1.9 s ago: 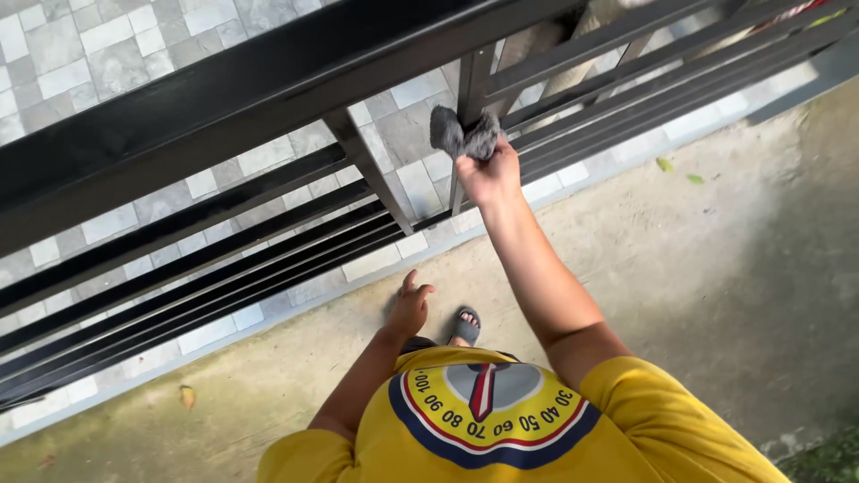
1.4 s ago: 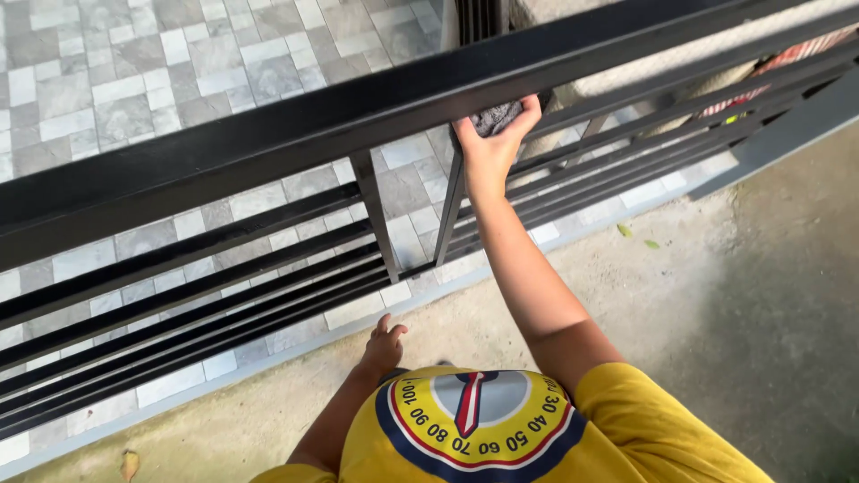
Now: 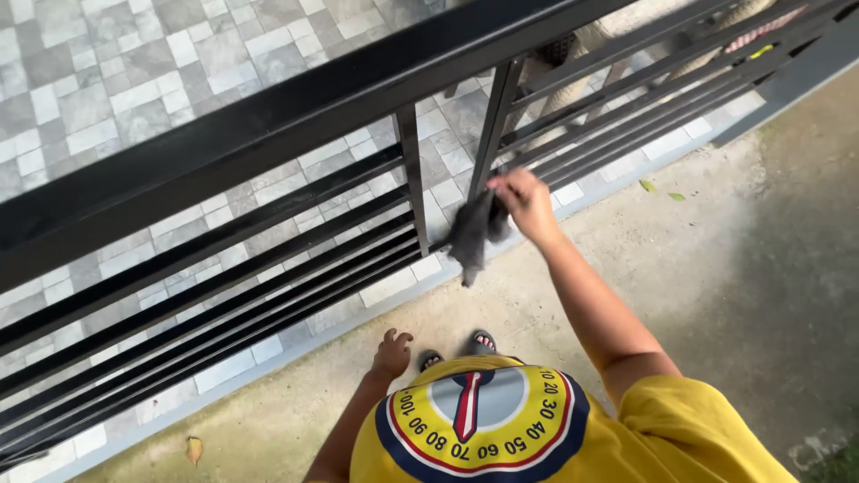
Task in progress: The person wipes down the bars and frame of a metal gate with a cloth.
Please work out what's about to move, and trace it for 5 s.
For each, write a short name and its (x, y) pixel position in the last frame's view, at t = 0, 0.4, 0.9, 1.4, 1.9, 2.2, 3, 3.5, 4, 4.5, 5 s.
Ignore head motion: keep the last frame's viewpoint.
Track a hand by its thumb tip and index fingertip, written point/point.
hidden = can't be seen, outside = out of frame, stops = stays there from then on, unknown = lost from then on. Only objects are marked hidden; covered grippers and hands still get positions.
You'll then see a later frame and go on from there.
gray cleaning cloth: (474, 231) (471, 130) (492, 141) (506, 69) (497, 88) (472, 105) (482, 83) (494, 156) (464, 207) (455, 255) (444, 239)
left hand: (407, 347)/(412, 333) (442, 312)/(447, 302) (514, 200)/(507, 165) (497, 99)/(483, 66) (503, 144)/(513, 122) (488, 183)/(496, 165) (466, 268)/(470, 255) (459, 301)/(461, 287) (431, 323)/(432, 312) (438, 320)/(438, 308) (449, 269)/(444, 259)
right hand: (500, 185)/(495, 181) (507, 77)/(541, 43) (500, 116)/(512, 58) (492, 79)/(508, 25) (512, 50)/(489, 39) (475, 60)/(483, 42) (510, 126)/(486, 111) (478, 188)/(459, 168) (463, 228)/(456, 214) (456, 252)/(454, 244) (447, 239)/(446, 219)

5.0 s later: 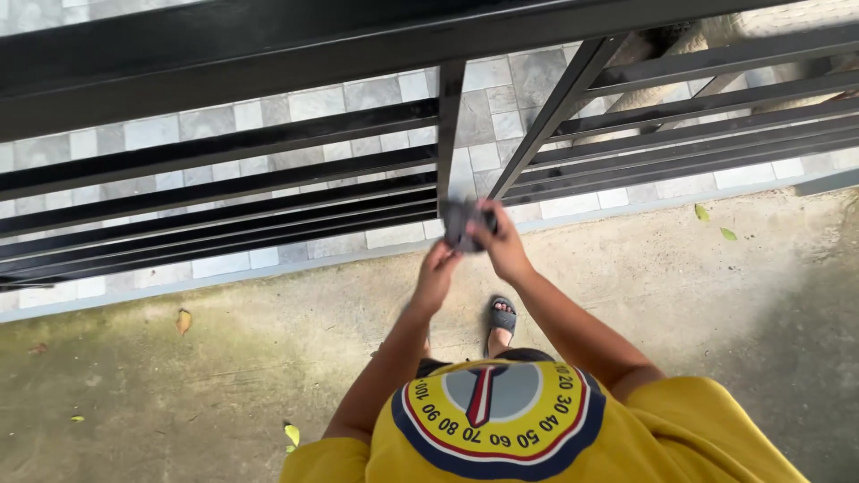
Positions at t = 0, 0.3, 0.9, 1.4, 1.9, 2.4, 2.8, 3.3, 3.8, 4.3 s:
gray cleaning cloth: (466, 225) (441, 148) (646, 109) (778, 64) (652, 85) outside outside outside outside outside
left hand: (461, 257)/(461, 243) (409, 273)/(410, 252) (457, 268)/(463, 254) (588, 267)/(591, 254) (637, 237)/(640, 221) (749, 138)/(759, 78) (752, 118)/(745, 67) (769, 94)/(771, 39) outside outside
right hand: (469, 229)/(476, 206) (438, 158)/(465, 123) (614, 140)/(665, 98) (752, 92)/(789, 41) (671, 109)/(674, 71) outside outside outside outside outside

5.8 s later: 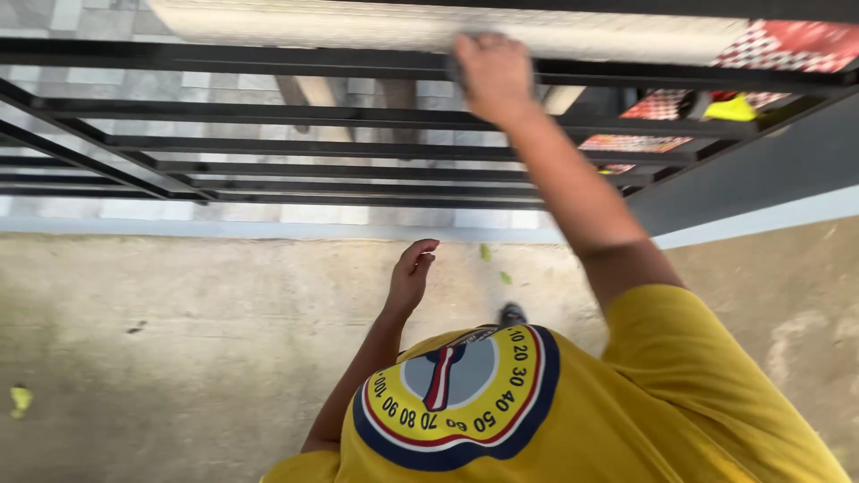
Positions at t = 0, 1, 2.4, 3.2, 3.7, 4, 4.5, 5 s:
gray cleaning cloth: (486, 60) (788, 82) (73, 47) (238, 52) (281, 44) (301, 68) (6, 73) (343, 66)
left hand: (432, 257)/(436, 245) (477, 246)/(481, 235) (183, 255)/(189, 243) (223, 246)/(234, 237) (178, 244)/(188, 234) (130, 256)/(139, 246) (127, 271)/(138, 262) (232, 245)/(245, 241)
right hand: (473, 90)/(463, 49) (760, 110)/(804, 66) (52, 80)/(35, 35) (188, 75)/(214, 46) (281, 73)/(282, 46) (337, 79)/(331, 59) (34, 47)/(50, 48) (367, 58)/(372, 58)

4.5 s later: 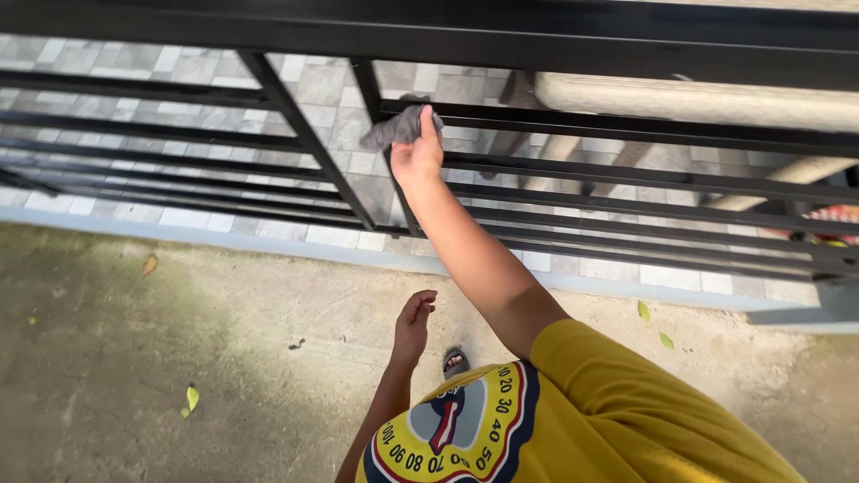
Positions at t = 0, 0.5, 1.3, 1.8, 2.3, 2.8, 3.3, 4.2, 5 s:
gray cleaning cloth: (399, 129) (699, 136) outside outside outside outside outside outside outside
left hand: (428, 304)/(435, 297) (523, 290)/(532, 287) (739, 267)/(744, 271) (763, 263)/(770, 266) (787, 248)/(791, 253) outside (849, 293)/(857, 296) (849, 286)/(853, 292) (830, 286)/(836, 288)
right hand: (434, 110)/(433, 110) (741, 132)/(731, 130) outside outside outside outside outside outside outside

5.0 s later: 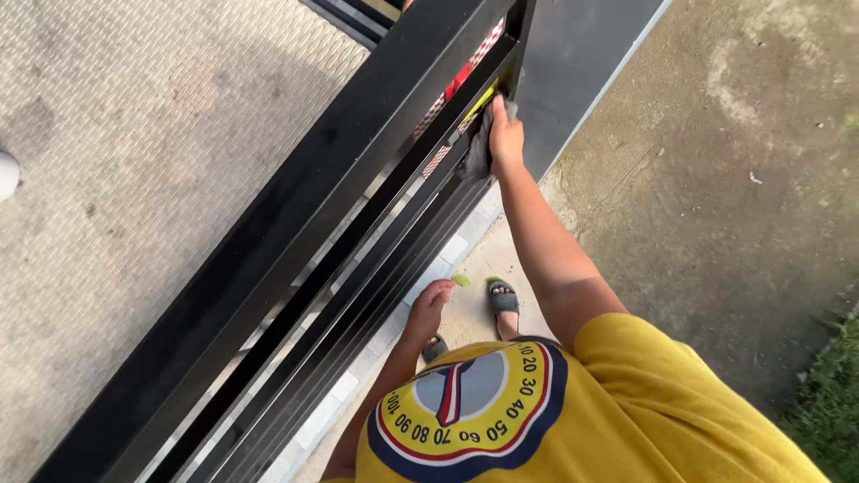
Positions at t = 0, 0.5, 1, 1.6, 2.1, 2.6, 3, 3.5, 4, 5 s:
gray cleaning cloth: (483, 141) (503, 114) (515, 104) (431, 191) (361, 269) (461, 159) (505, 103) (469, 142) (292, 362) outside
left hand: (446, 294)/(453, 285) (450, 292)/(458, 285) (446, 295)/(453, 286) (446, 329)/(451, 319) (388, 424)/(393, 414) (398, 384)/(404, 374) (412, 352)/(418, 344) (413, 370)/(418, 361) outside (372, 477)/(368, 463)
right hand: (496, 98)/(489, 111) (493, 96)/(509, 114) (486, 119)/(500, 97) (417, 233)/(414, 206) (369, 295)/(356, 273) (438, 163)/(449, 148) (495, 82)/(489, 82) (472, 121)/(462, 126) (275, 355)/(291, 336) (287, 468)/(252, 465)

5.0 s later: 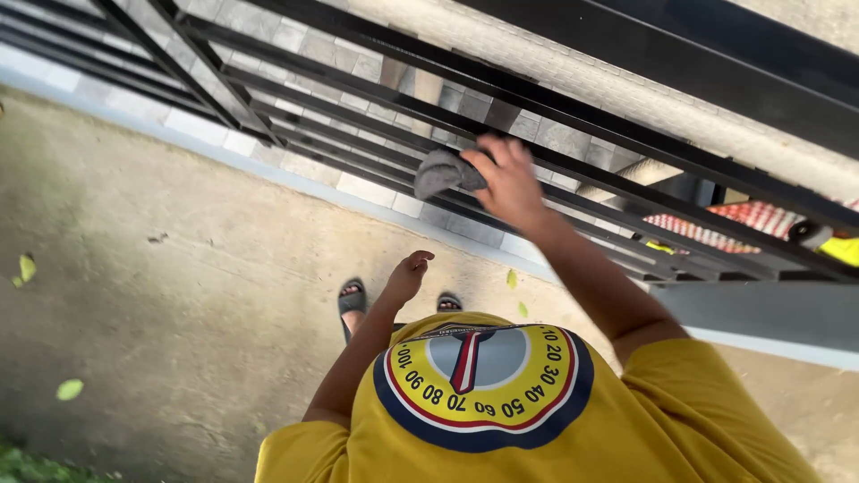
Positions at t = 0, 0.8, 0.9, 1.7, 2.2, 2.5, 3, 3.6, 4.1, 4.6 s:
gray cleaning cloth: (447, 174) (291, 71) (251, 60) (206, 28) (291, 76) (369, 102) (198, 27) (175, 4) (218, 65) (387, 120)
left hand: (423, 265)/(430, 257) (358, 291)/(361, 284) (348, 293)/(349, 285) (309, 300)/(313, 293) (342, 286)/(346, 279) (372, 284)/(375, 276) (316, 259)/(319, 252) (296, 240)/(302, 233) (321, 248)/(326, 241) (382, 279)/(386, 271)
right hand: (471, 187)/(469, 153) (289, 75)/(280, 19) (245, 58)/(237, 4) outside (303, 74)/(309, 45) (373, 107)/(375, 76) outside outside (241, 60)/(247, 30) (409, 128)/(414, 95)

